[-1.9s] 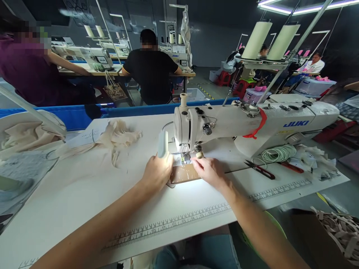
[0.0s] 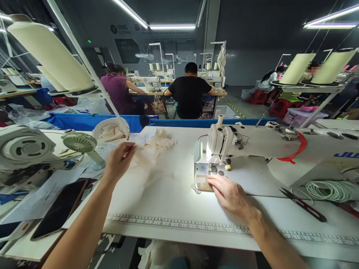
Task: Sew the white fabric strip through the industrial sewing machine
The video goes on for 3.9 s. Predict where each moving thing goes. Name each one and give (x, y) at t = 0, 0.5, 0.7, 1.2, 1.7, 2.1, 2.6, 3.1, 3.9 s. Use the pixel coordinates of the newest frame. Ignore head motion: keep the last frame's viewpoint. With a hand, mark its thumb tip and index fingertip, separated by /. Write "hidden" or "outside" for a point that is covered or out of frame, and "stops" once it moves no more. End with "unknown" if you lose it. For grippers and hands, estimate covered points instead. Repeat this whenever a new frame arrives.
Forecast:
sheer white fabric piece: (205, 184) (201, 184) (200, 184) (201, 185) (204, 182) (205, 182) (206, 183) (203, 183) (211, 172)
sheer beige fabric panel: (143, 161) (142, 165) (142, 163) (128, 169) (155, 189) (159, 187) (159, 185) (156, 186) (156, 182)
left hand: (135, 148)/(134, 147) (133, 152)/(131, 154) (136, 152)/(130, 154) (99, 136)/(92, 141) (204, 178)/(198, 183) (204, 180)/(199, 181) (202, 178)/(200, 181) (199, 178)/(200, 179) (204, 182)/(209, 178)
right hand: (215, 185)/(206, 182) (208, 187)/(202, 183) (205, 186)/(203, 187) (207, 187)/(205, 188) (206, 188)/(207, 190) (211, 186)/(210, 188) (213, 186)/(211, 188) (212, 190)/(208, 188) (226, 175)/(222, 177)

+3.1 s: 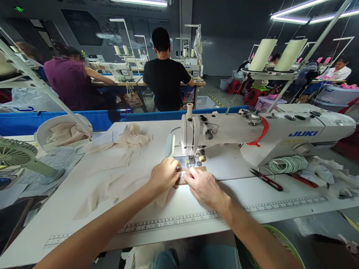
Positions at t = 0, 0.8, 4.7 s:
sheer white fabric piece: (183, 176) (190, 164) (217, 186)
sheer beige fabric panel: (126, 191) (125, 187) (96, 191)
left hand: (178, 172)/(179, 173) (183, 175)/(188, 170) (156, 178)/(157, 171)
right hand: (191, 182)/(187, 181) (205, 166)/(200, 168) (316, 196)/(311, 198)

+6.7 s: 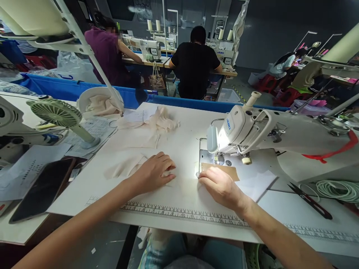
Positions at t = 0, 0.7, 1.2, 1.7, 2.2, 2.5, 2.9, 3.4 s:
small white fabric piece: (187, 182) (187, 189) (186, 190) (188, 191) (189, 190) (189, 191) (189, 191) (186, 191)
left hand: (173, 173)/(171, 171) (170, 181)/(165, 187) (168, 181)/(164, 188) (169, 181)/(165, 188) (170, 181)/(166, 188) (170, 182)/(165, 188) (169, 183)/(166, 186) (155, 182)/(161, 180)
right hand: (206, 178)/(200, 186) (208, 180)/(201, 186) (208, 183)/(201, 188) (211, 183)/(202, 188) (219, 180)/(211, 184) (221, 181)/(211, 182) (217, 184)/(209, 185) (216, 183)/(208, 184)

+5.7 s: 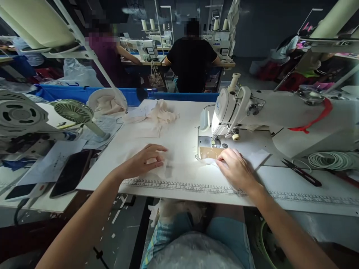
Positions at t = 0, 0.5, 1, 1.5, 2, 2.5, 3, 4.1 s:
sheer white fabric piece: (188, 164) (159, 235) (175, 210) hidden hidden hidden hidden hidden
small white fabric piece: hidden hidden hidden (198, 173) (205, 145) (204, 146) (205, 147) (206, 153)
right hand: (217, 158)/(218, 163) (205, 238)/(202, 240) (202, 211)/(197, 204) (203, 178)/(199, 169) (208, 146)/(211, 152) (216, 151)/(216, 157) stops

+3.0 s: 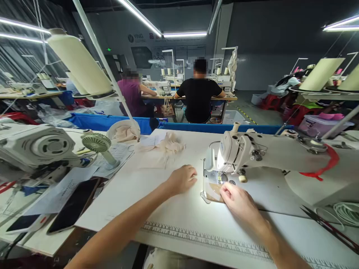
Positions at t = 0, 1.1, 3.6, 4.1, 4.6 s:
small white fabric piece: (212, 183) (213, 190) hidden hidden (217, 192)
sheer beige fabric panel: hidden (162, 156) (151, 155) (164, 196) (160, 199)
left hand: (193, 178)/(193, 178) (168, 155)/(167, 156) (137, 122)/(134, 129) (195, 179)/(192, 178) (192, 188)/(187, 190)

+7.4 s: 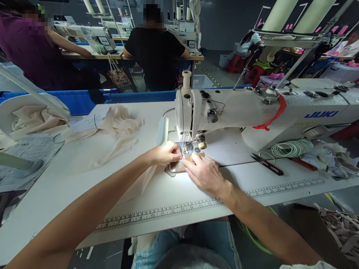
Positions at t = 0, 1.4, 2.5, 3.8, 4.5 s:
small white fabric piece: (184, 161) (189, 150) (189, 150) (172, 171) (175, 169)
sheer beige fabric panel: (145, 178) (156, 183) (156, 184) (144, 192) (127, 189)
left hand: (182, 158)/(177, 160) (182, 160)/(184, 159) (181, 159)/(183, 160) (146, 165)/(148, 165) (127, 138)/(129, 138)
right hand: (187, 166)/(185, 164) (200, 154)/(196, 158) (198, 146)/(199, 156) (182, 170)/(180, 169) (190, 156)/(187, 156)

